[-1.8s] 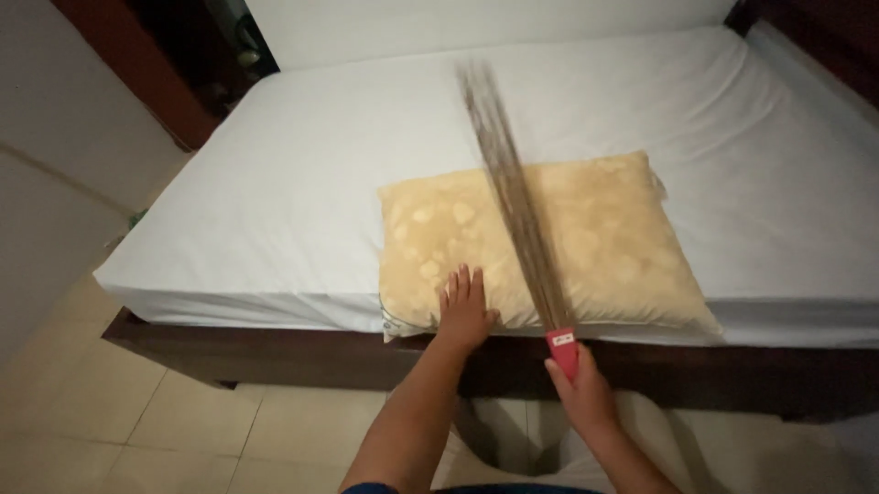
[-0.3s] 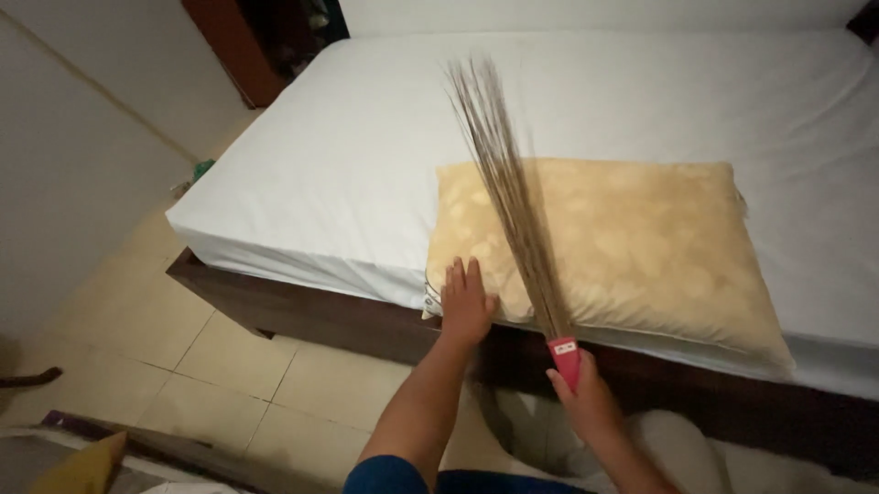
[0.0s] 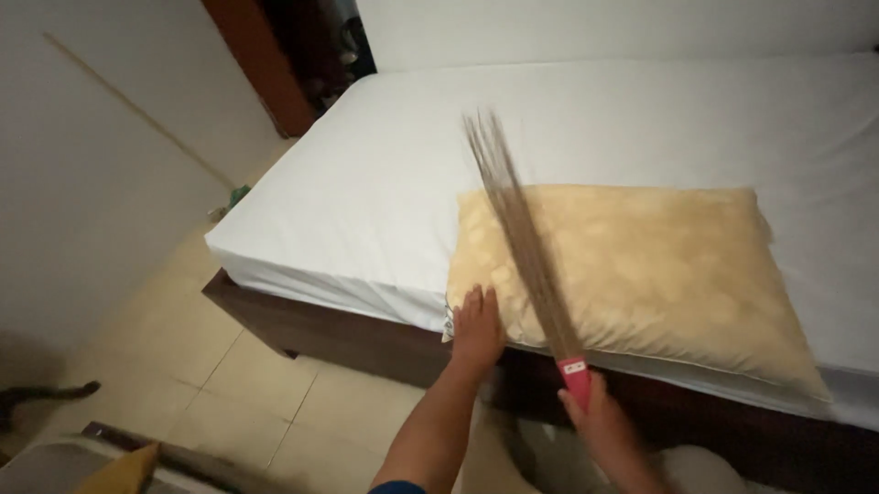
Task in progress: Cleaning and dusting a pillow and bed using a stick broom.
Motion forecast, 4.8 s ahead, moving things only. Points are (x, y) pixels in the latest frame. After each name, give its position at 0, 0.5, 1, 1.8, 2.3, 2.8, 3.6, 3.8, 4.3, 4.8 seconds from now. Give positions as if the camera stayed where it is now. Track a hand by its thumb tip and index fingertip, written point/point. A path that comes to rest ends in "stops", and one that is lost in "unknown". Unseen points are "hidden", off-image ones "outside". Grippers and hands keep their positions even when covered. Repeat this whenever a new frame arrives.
stick broom with red handle: (532, 268) (519, 285) (509, 312) (620, 260) (679, 231) (692, 247) (756, 242) (689, 270) (699, 242) (685, 268)
left hand: (496, 321)/(491, 286) (492, 315)/(486, 283) (514, 297)/(503, 267) (556, 304)/(549, 267) (591, 326)/(569, 274) (584, 345)/(572, 276) (578, 342)/(571, 279) (576, 342)/(572, 280) (567, 335)/(572, 280) (565, 332)/(570, 279)
right hand: (563, 391)/(581, 379) (556, 400)/(574, 380) (560, 411)/(573, 392) (613, 386)/(628, 383) (633, 389)/(652, 391) (653, 385)/(666, 389) (662, 384)/(674, 392) (642, 382)/(650, 392) (645, 394)/(663, 404) (648, 388)/(659, 398)

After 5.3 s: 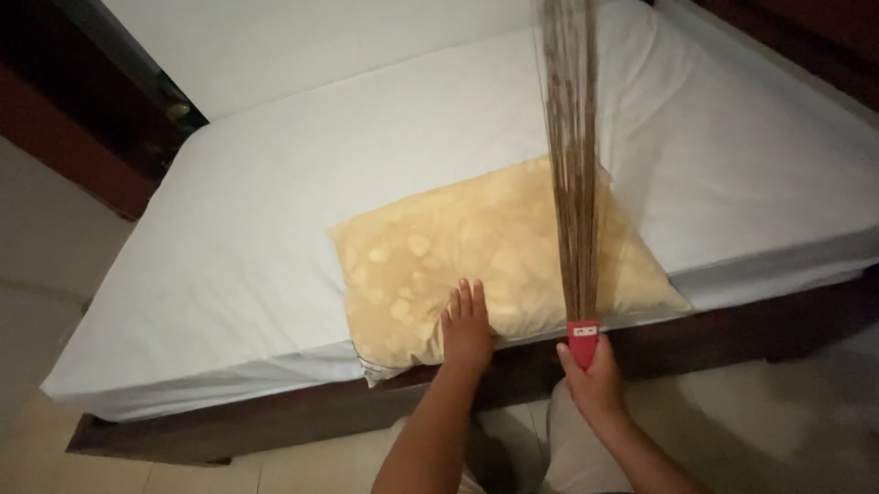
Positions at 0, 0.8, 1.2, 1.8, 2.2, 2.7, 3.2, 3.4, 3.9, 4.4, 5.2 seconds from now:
stick broom with red handle: (575, 192) (538, 197) (544, 190) (510, 250) (480, 229) (483, 264) (480, 272) (458, 247) (458, 289) (431, 274) (425, 346)
left hand: (486, 335)/(476, 283) (492, 335)/(478, 284) (498, 340)/(477, 286) (506, 343)/(480, 290) (505, 348)/(482, 293) (483, 336)/(439, 299) (473, 335)/(427, 304) (465, 334)/(427, 304) (439, 343)/(407, 310) (422, 341)/(404, 311) (389, 363)/(379, 345)
right hand: (560, 350)/(573, 348) (553, 351)/(565, 351) (550, 360)/(567, 358) (547, 374)/(566, 369) (541, 365)/(558, 354) (530, 379)/(551, 372) (527, 377)/(545, 371) (520, 382)/(540, 372) (518, 392)/(537, 384) (510, 394)/(529, 383) (512, 424)/(523, 407)

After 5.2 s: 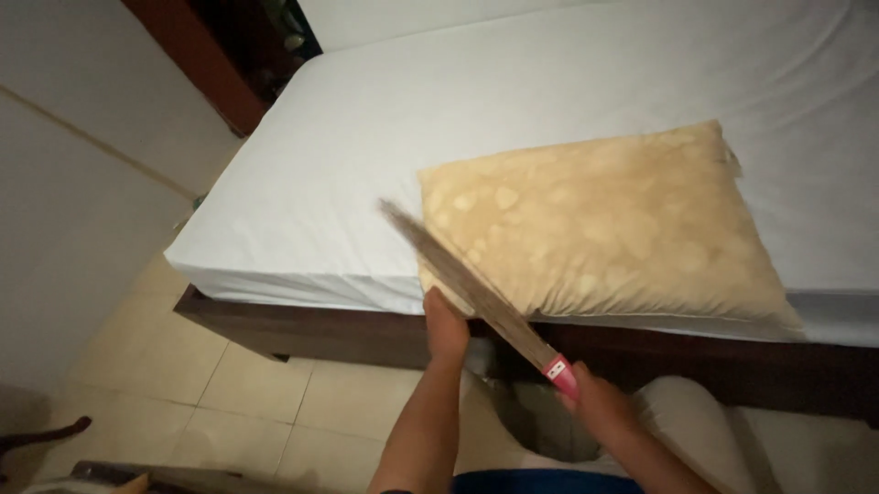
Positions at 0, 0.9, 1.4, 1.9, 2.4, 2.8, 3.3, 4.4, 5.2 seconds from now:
stick broom with red handle: (485, 302) (540, 205) (596, 224) (626, 228) (671, 193) (675, 222) (703, 212) (623, 225) (664, 183)
left hand: (448, 309)/(441, 290) (500, 294)/(498, 262) (566, 289)/(533, 243) (578, 302)/(565, 239) (582, 304)/(575, 237) (577, 303)/(573, 236) (571, 296)/(572, 237) stops
right hand: (557, 397)/(573, 384) (577, 361)/(600, 358) (605, 343)/(621, 345) (621, 322)/(625, 335) (652, 309)/(655, 320) (658, 311)/(656, 327) (662, 311)/(668, 322) (638, 328)/(638, 356) (662, 295)/(647, 323)

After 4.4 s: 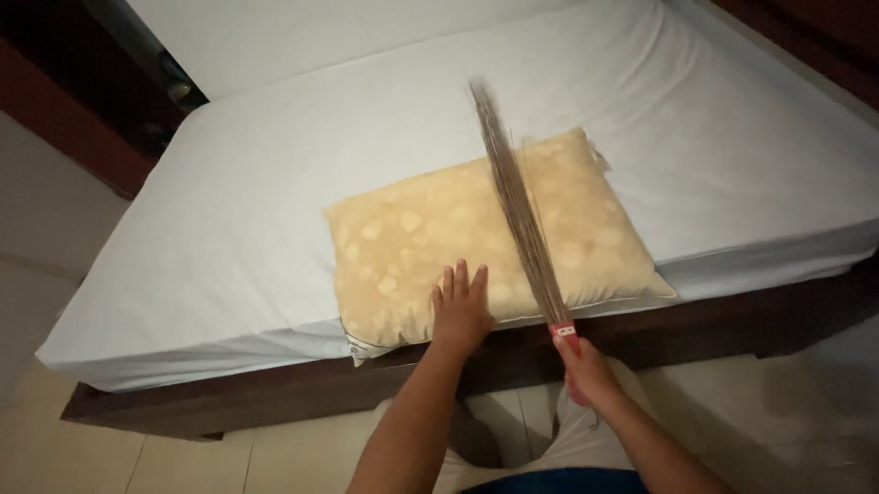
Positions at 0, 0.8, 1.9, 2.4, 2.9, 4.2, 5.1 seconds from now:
stick broom with red handle: (529, 243) (552, 203) (557, 196) (595, 227) (564, 236) (564, 222) (584, 223)
left hand: (488, 319)/(484, 268) (491, 318)/(480, 263) (483, 320)/(477, 271) (491, 324)/(465, 266) (487, 330)/(465, 274) (493, 326)/(478, 271) (491, 331)/(482, 276)
right hand: (558, 336)/(563, 362) (569, 303)/(563, 331) (576, 291)/(580, 303) (598, 294)/(600, 310) (574, 307)/(580, 315) (582, 315)/(600, 314) (589, 305)/(600, 323)

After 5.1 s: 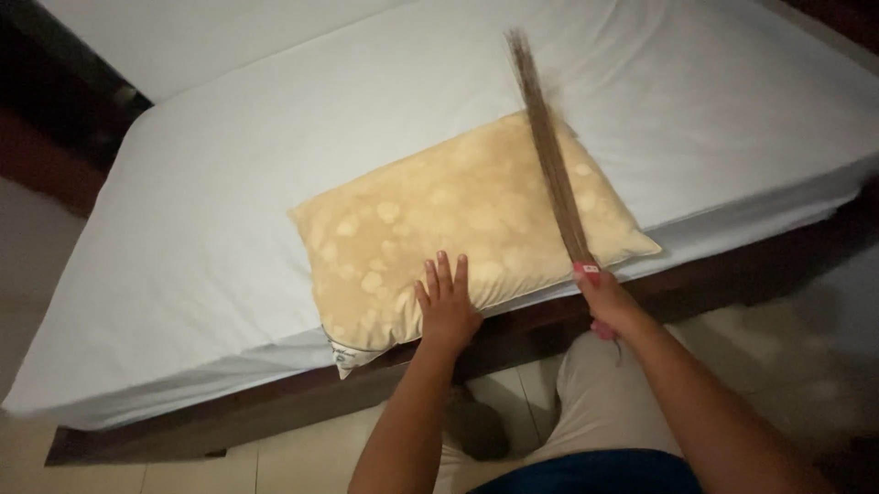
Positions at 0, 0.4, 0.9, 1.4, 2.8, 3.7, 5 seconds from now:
stick broom with red handle: (559, 189) (513, 189) (518, 208) (512, 222) (513, 191) (568, 191) (447, 221)
left hand: (477, 313)/(461, 258) (477, 322)/(457, 261) (475, 316)/(461, 262) (480, 299)/(439, 252) (489, 301)/(449, 250) (484, 309)/(449, 256) (448, 287)/(418, 261)
right hand: (573, 274)/(586, 290) (553, 306)/(568, 308) (546, 304)/(555, 315) (545, 298)/(550, 302) (546, 274)/(554, 287) (569, 295)/(567, 310) (524, 344)/(541, 336)

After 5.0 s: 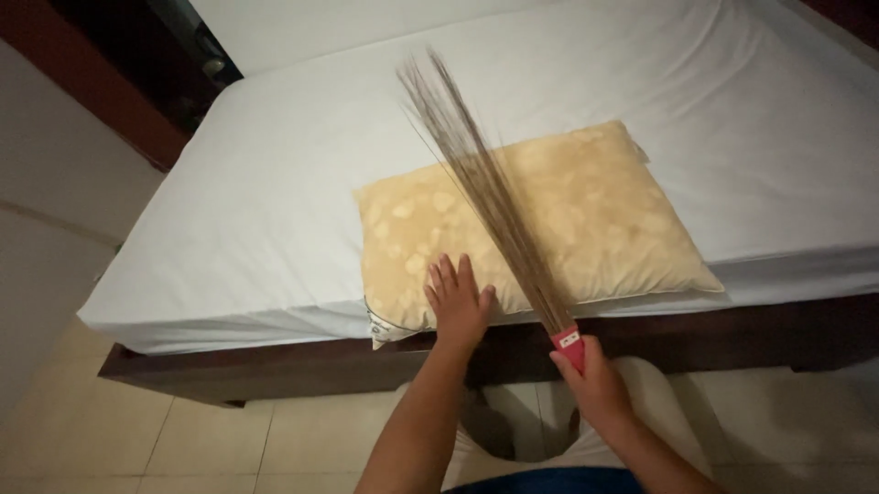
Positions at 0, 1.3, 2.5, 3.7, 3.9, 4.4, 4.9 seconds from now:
stick broom with red handle: (500, 222) (467, 269) (475, 284) (630, 161) (590, 162) (593, 170) (652, 102)
left hand: (489, 286)/(464, 255) (461, 302)/(424, 271) (420, 312)/(405, 290) (514, 206)/(503, 176) (514, 210)/(503, 182) (518, 209)/(508, 178) (484, 176)/(475, 155)
right hand: (555, 356)/(573, 352) (539, 379)/(558, 368) (542, 381)/(565, 370) (612, 271)/(622, 274) (590, 257)/(603, 260) (599, 270)/(612, 276) (691, 208)/(703, 220)

